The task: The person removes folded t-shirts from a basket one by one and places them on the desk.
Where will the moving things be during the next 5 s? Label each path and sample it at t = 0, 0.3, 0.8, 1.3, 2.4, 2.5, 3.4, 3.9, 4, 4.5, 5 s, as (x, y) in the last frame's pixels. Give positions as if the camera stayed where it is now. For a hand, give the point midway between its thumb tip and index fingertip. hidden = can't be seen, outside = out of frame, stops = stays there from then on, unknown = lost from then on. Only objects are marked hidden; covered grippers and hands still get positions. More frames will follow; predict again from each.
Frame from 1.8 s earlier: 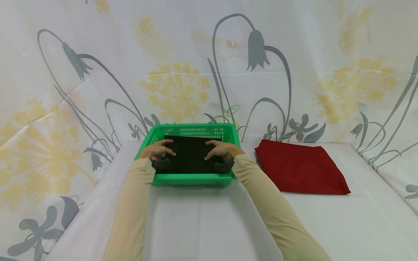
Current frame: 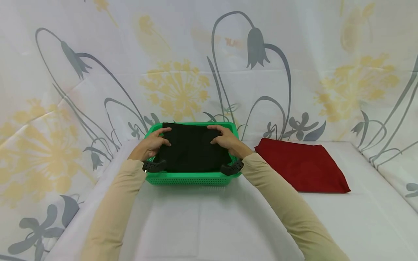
folded black t-shirt: (193, 147) (193, 144) (194, 140) (197, 139) (210, 139) (212, 138) (239, 143) (254, 151) (257, 152) (272, 162) (287, 176)
left hand: (173, 135) (172, 132) (173, 128) (173, 127) (181, 127) (182, 127) (204, 130) (217, 136) (219, 138) (232, 147) (247, 160)
right hand: (211, 134) (213, 132) (215, 127) (220, 126) (237, 125) (240, 125) (271, 131) (289, 139) (292, 141) (308, 152) (322, 166)

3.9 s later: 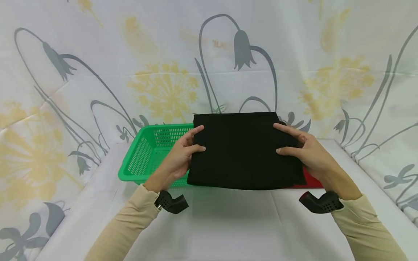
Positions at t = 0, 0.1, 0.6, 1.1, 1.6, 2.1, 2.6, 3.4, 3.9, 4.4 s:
folded black t-shirt: (242, 149) (246, 151) (260, 160) (274, 173) (287, 186) (302, 201) (312, 209) (317, 222) stops
left hand: (206, 136) (208, 138) (222, 146) (236, 159) (246, 170) (261, 183) (271, 192) (278, 204) (275, 204) (271, 204)
right hand: (275, 137) (278, 139) (293, 149) (307, 162) (317, 173) (329, 186) (339, 192) (340, 204) (338, 203) (337, 203)

